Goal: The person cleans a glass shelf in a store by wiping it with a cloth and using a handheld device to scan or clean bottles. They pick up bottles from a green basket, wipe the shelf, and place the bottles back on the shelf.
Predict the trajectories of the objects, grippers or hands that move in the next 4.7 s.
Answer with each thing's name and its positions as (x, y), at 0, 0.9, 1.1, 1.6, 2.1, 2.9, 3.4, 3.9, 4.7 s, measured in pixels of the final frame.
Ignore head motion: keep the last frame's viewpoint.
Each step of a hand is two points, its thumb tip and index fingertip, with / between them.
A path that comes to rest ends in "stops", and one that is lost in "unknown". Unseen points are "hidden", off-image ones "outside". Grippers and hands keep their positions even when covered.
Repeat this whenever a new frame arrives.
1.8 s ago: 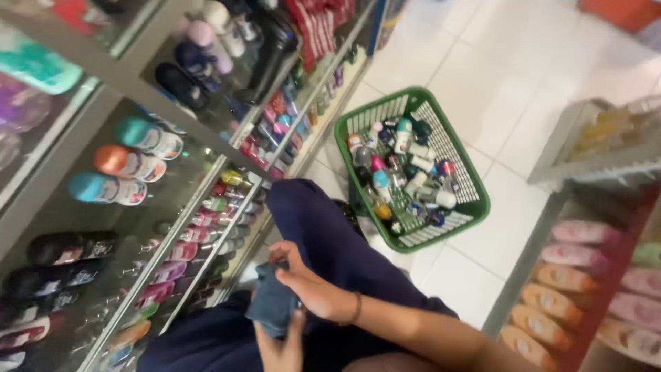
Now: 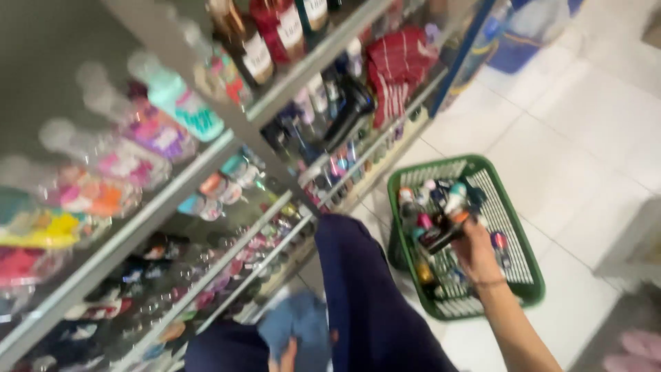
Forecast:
blue cloth: hidden outside outside outside outside outside outside (236, 359) (261, 225)
black roll-on deodorant with orange label: (446, 234) (333, 275) (285, 293) outside (286, 274) (279, 308) (273, 338) (386, 262) (368, 261)
right hand: (456, 225)/(454, 212) (311, 343)/(293, 303) (302, 337)/(286, 293) (271, 349)/(259, 363) (301, 286)/(280, 276) (299, 336)/(287, 305) (291, 369)/(266, 303) (343, 269)/(362, 252) (357, 266)/(357, 259)

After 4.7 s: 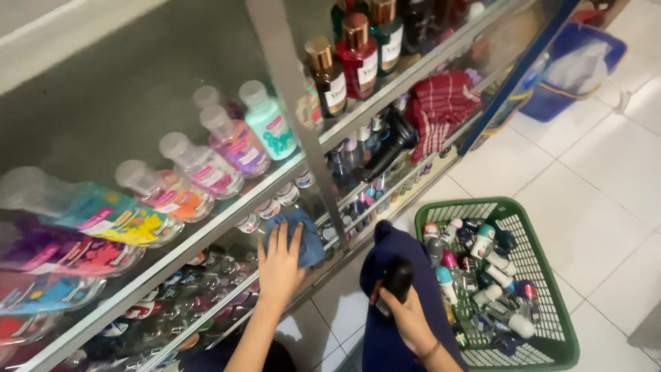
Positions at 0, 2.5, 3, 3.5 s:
red plaid cloth: (442, 106) hidden hidden (282, 340)
right hand: (382, 290)/(381, 283) (396, 322)/(393, 284) unknown

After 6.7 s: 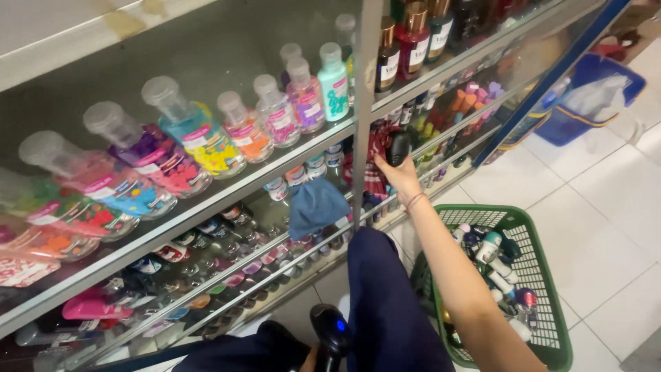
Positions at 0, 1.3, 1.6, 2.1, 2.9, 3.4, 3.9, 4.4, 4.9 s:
black barcode scanner: (330, 336) (333, 345) (361, 352) (355, 355) (431, 176) (443, 127) (450, 117) (433, 114) (433, 114)
black roll-on deodorant with orange label: (397, 149) (376, 236) (355, 242) (355, 240) (486, 260) (482, 324) (472, 317) (469, 305) (322, 266)
left hand: (336, 348)/(319, 338) outside/(334, 341) outside/(352, 356) outside/(352, 363) (421, 206)/(408, 168) (423, 145)/(424, 122) (444, 143)/(463, 124) (437, 188)/(465, 153) (303, 295)/(293, 269)
right hand: (376, 156)/(386, 147) (389, 239)/(364, 225) (375, 235)/(346, 224) (373, 235)/(347, 223) (489, 266)/(480, 249) (490, 324)/(478, 313) (465, 327)/(471, 310) (467, 320)/(479, 296) (316, 283)/(317, 261)

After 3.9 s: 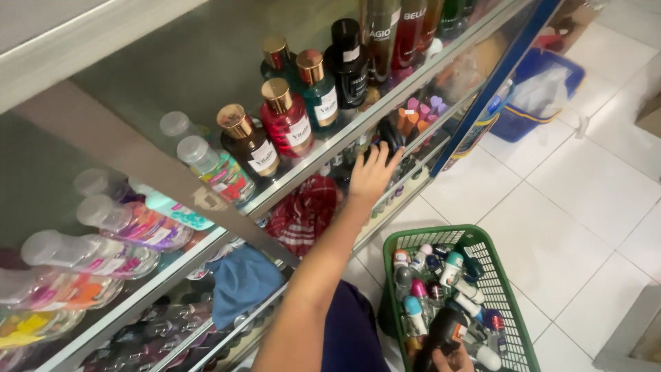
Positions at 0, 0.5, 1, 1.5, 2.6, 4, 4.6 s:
black barcode scanner: (386, 139) (367, 141) stops
black roll-on deodorant with orange label: (442, 337) (437, 326) (268, 327) (160, 327) (194, 278) hidden hidden
left hand: (386, 166)/(401, 146) (380, 222)/(400, 185) outside/(229, 347) (161, 348)/(142, 336) (197, 298)/(185, 287) (412, 319)/(411, 310) (411, 321)/(409, 310)
right hand: (437, 350)/(441, 329) (436, 344)/(446, 315) (264, 348)/(263, 323) (167, 341)/(163, 316) (202, 289)/(200, 271) (423, 332)/(424, 322) (414, 343)/(422, 333)

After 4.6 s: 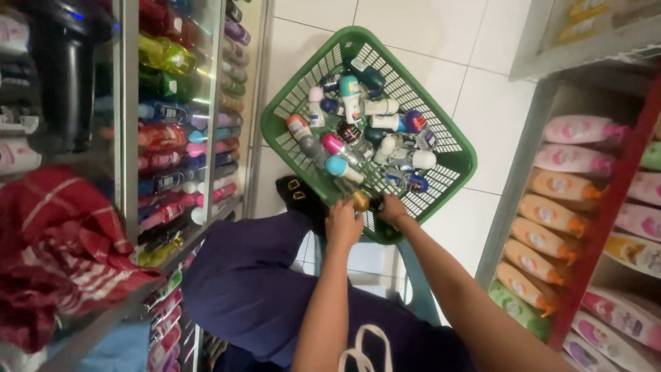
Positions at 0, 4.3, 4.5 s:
black roll-on deodorant with green label: (376, 205) outside outside
right hand: (380, 209)/(383, 195) outside outside

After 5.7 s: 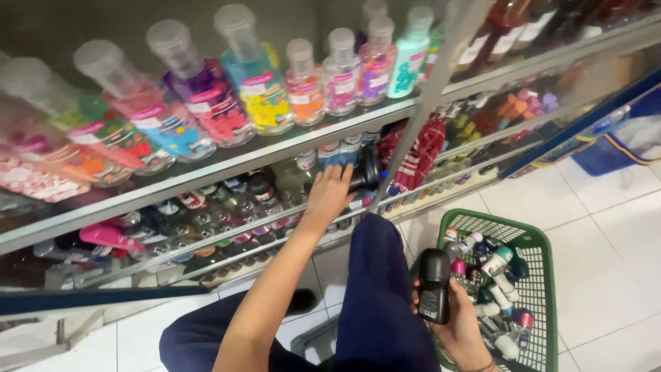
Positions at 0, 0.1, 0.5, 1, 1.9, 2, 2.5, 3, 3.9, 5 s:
black barcode scanner: (362, 173) (360, 171) (360, 172) (346, 174) (346, 174) (346, 174) (346, 174) (346, 174) hidden hidden
black roll-on deodorant with green label: (434, 286) (432, 286) (417, 284) (391, 268) (196, 219) (195, 213) (197, 206) hidden hidden hidden
dark teal roll-on deodorant: (515, 269) (515, 269) (515, 269) (515, 269) (515, 269) (515, 269) (515, 269) (515, 269) (515, 269) (481, 266)
left hand: (353, 196)/(349, 164) (353, 196)/(348, 164) (353, 196)/(345, 159) (341, 222)/(333, 190) (208, 229)/(188, 217) (206, 223)/(186, 210) (211, 217)/(189, 204) (236, 257)/(218, 246) (451, 276)/(453, 263) (448, 267)/(446, 256)
right hand: (450, 279)/(423, 274) (448, 278)/(421, 274) (433, 275)/(407, 270) (385, 274)/(388, 252) (248, 216)/(238, 172) (250, 212)/(243, 169) (263, 225)/(263, 187) (371, 291)/(375, 266) (487, 295)/(503, 290) (493, 283)/(492, 277)

